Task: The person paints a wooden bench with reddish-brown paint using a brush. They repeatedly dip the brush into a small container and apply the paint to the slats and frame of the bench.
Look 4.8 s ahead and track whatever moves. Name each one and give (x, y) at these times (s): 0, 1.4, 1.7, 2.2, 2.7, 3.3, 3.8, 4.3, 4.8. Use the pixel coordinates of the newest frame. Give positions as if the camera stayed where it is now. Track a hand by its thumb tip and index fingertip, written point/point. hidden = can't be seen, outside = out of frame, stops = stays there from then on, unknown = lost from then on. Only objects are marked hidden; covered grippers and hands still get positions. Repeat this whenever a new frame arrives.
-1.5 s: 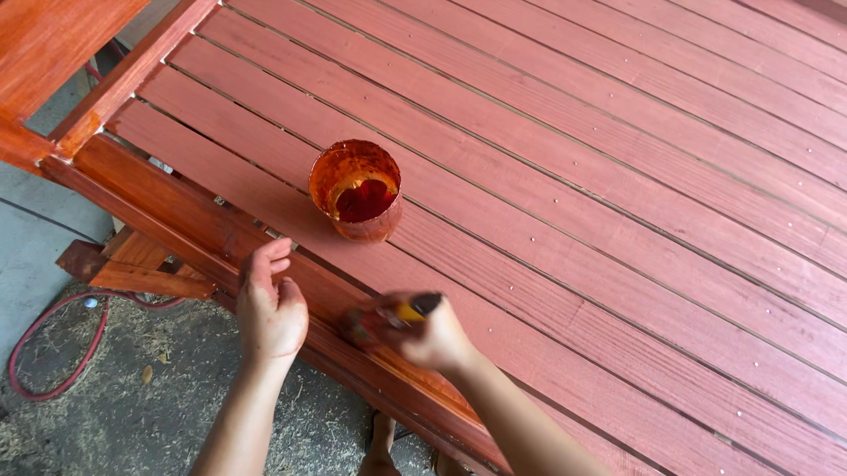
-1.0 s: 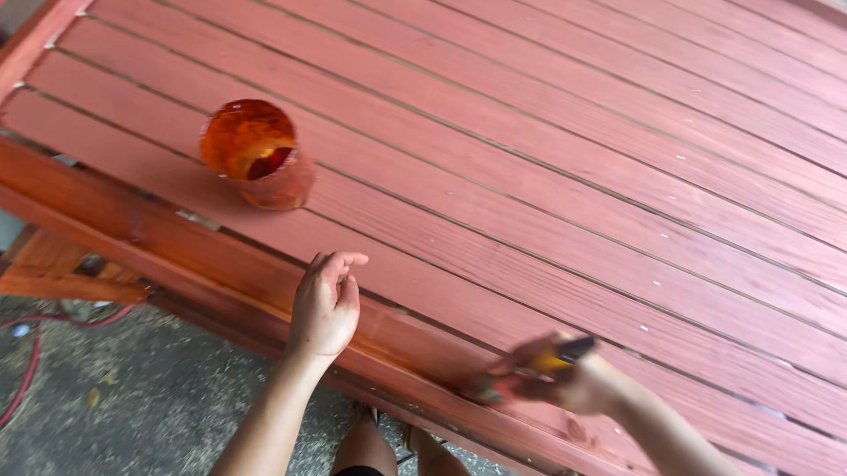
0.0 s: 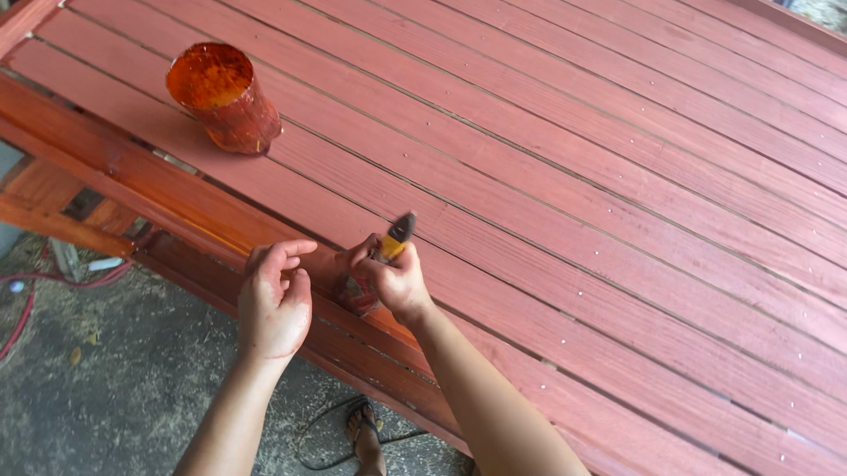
paintbrush with yellow and black handle: (380, 260) (563, 350) (551, 344) (675, 449) (469, 323) outside outside outside outside
left hand: (301, 273)/(311, 247) (462, 330)/(470, 304) (450, 335)/(461, 305) (452, 340)/(465, 311) (399, 327)/(409, 311) (553, 370)/(563, 354) (619, 414)/(625, 397) (646, 450)/(652, 429) outside
right hand: (351, 263)/(348, 257) (546, 360)/(549, 360) (534, 347)/(538, 347) (662, 464)/(666, 475) (449, 315)/(447, 325) (722, 459)/outside outside/(747, 473) (771, 473)/(756, 472) outside

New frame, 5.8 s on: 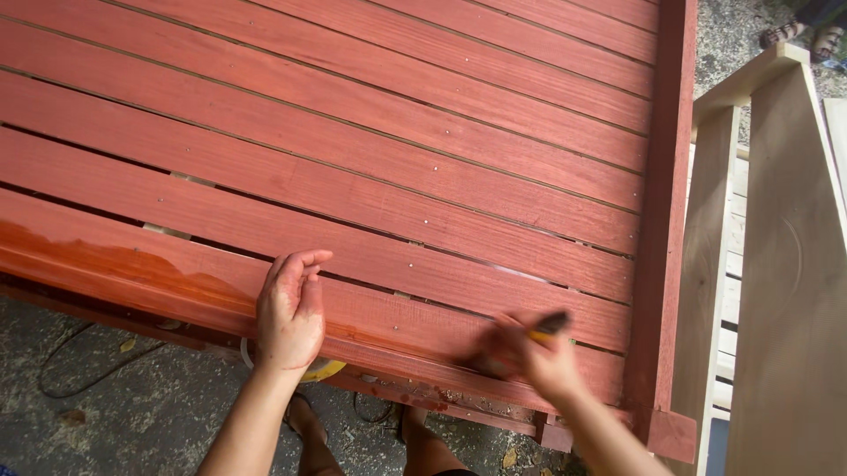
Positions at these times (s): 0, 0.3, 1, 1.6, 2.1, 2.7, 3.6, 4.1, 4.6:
paintbrush with yellow and black handle: (523, 342) (346, 278) (553, 348) (578, 347) (602, 352) (620, 356) (475, 316) (519, 302) (266, 238)
left hand: (313, 272)/(325, 253) (291, 276)/(305, 254) (397, 268)/(412, 253) (444, 268)/(460, 253) (439, 260)/(456, 244) (392, 246)/(409, 231) (346, 255)/(362, 240) (258, 247)/(255, 217) (143, 256)/(137, 223)
right hand: (505, 322)/(494, 331) (319, 252)/(315, 269) (535, 324)/(534, 346) (569, 320)/(559, 328) (587, 341)/(599, 360) (597, 321)/(583, 339) (449, 287)/(441, 304) (503, 266)/(493, 281) (241, 208)/(236, 232)

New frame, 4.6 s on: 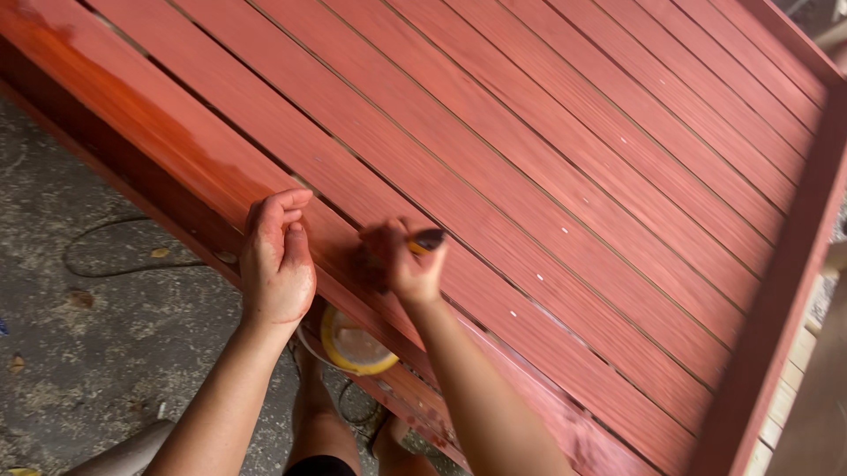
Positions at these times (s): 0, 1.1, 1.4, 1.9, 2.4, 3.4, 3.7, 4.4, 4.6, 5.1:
paintbrush with yellow and black handle: (401, 251) (508, 325) (357, 206) (484, 335) (304, 177) (314, 208) (187, 90) (175, 102) outside (180, 98)
left hand: (294, 225)/(305, 195) (317, 220)/(324, 198) (261, 213)/(270, 188) (253, 192)/(262, 171) (185, 168)/(195, 143) (106, 88)/(120, 72) (97, 98)/(110, 80) (33, 60)/(44, 41) (5, 27)/(18, 6) outside
right hand: (393, 216)/(377, 235) (501, 301)/(482, 312) (346, 172)/(332, 178) (475, 316)/(457, 323) (302, 155)/(287, 166) (284, 198)/(277, 207) (172, 75)/(152, 83) (161, 95)/(142, 98) outside (175, 109)/(157, 99)

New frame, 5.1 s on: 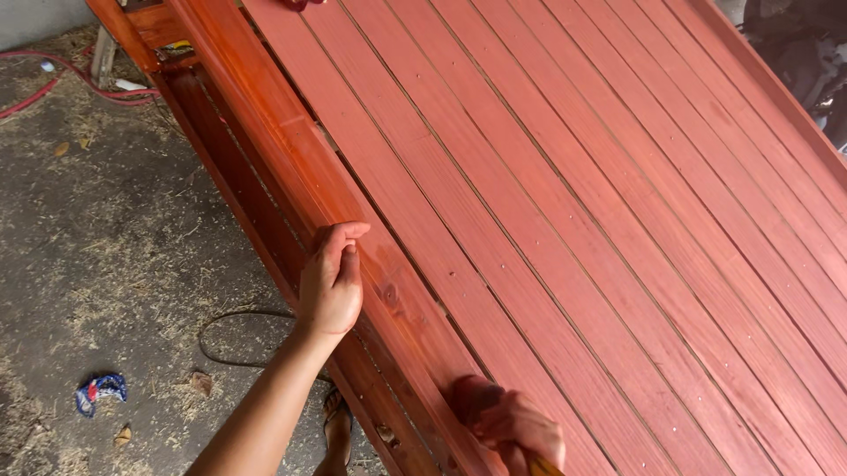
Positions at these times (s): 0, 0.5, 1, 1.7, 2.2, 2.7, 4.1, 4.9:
paintbrush with yellow and black handle: (513, 436) (364, 204) (391, 253) (434, 308) (339, 154) (285, 97) (411, 234) (361, 207)
left hand: (347, 239)/(362, 224) (316, 229)/(320, 194) (284, 215)/(292, 182) (261, 189)/(266, 156) (220, 131)/(225, 99) (219, 72)/(224, 40) (346, 112)/(360, 103) (340, 109)/(355, 110)
right hand: (500, 436)/(493, 432) (340, 190)/(336, 192) (376, 249)/(368, 246) (422, 300)/(406, 302) (328, 142)/(315, 143) (277, 95)/(263, 95) (422, 207)/(405, 223) (385, 175)/(366, 185)

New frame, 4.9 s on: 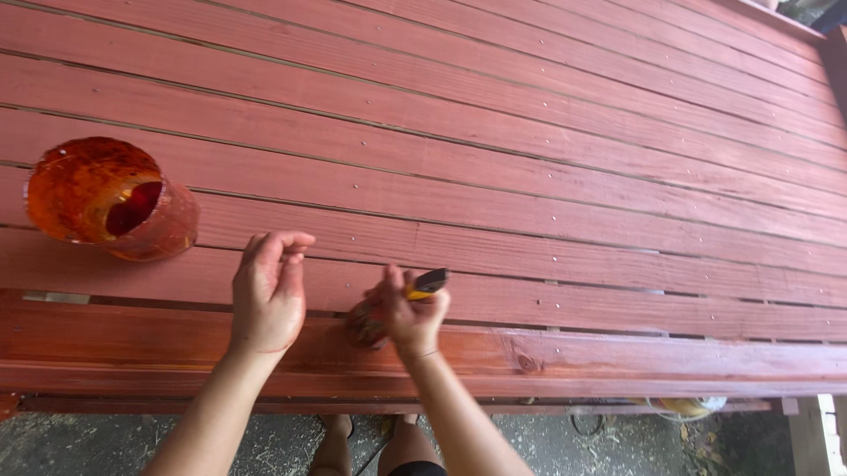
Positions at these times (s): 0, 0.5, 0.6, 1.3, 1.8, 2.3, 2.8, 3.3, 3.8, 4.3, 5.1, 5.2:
paintbrush with yellow and black handle: (398, 304) (626, 326) (627, 330) (403, 297) (243, 272) (341, 287) (176, 204) (166, 210) (267, 198) (345, 259) (190, 281) (269, 286)
paint-stained cut plastic bottle container: (112, 200) (112, 200) (112, 200) (112, 200) (112, 200) (130, 184) (122, 182) (120, 190) (133, 184) (90, 159) (69, 144) (69, 144)
left hand: (293, 253)/(306, 242) (370, 266)/(383, 256) (368, 271)/(380, 261) (243, 262)/(259, 250) (109, 275)/(74, 229) (227, 249)/(165, 165) (212, 226)/(146, 150) (217, 220)/(139, 147) (216, 225)/(147, 153) (178, 213)/(119, 141) outside outside
right hand: (385, 263)/(380, 285) (623, 284)/(622, 303) (622, 292)/(617, 305) (395, 261)/(390, 289) (231, 234)/(224, 258) (339, 282)/(334, 272) (162, 218)/(146, 178) (158, 221)/(142, 184) (267, 183)/(270, 174) (342, 268)/(347, 247) (189, 294)/(176, 269) (267, 302)/(254, 276)

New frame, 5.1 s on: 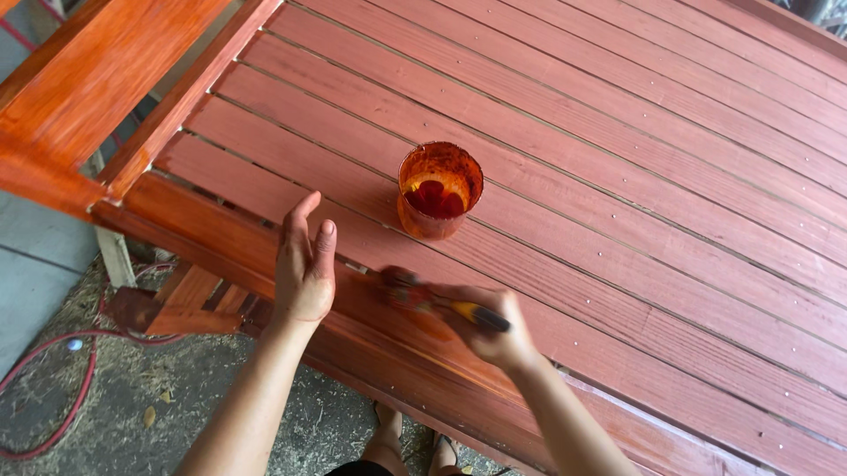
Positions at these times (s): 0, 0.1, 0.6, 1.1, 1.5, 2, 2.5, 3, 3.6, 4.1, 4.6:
paintbrush with yellow and black handle: (443, 301) (502, 329) (546, 361) (363, 270) (244, 210) (203, 199) (373, 302) (169, 184) (279, 233) (440, 305) (529, 350)
left hand: (329, 223)/(317, 194) (339, 238)/(329, 209) (356, 279)/(351, 256) (236, 243)/(239, 221) (146, 210)/(154, 189) (122, 202)/(137, 183) (165, 229)/(162, 205) (94, 216)/(95, 194) (153, 214)/(154, 188) (284, 250)/(281, 225) (432, 254)/(387, 190)
right hand: (440, 312)/(435, 287) (496, 342)/(491, 315) (543, 371)/(539, 347) (361, 280)/(356, 257) (265, 229)/(231, 192) (216, 216)/(187, 186) (372, 308)/(355, 289) (171, 193)/(146, 172) (273, 227)/(265, 217) (441, 295)/(436, 288) (530, 339)/(520, 349)

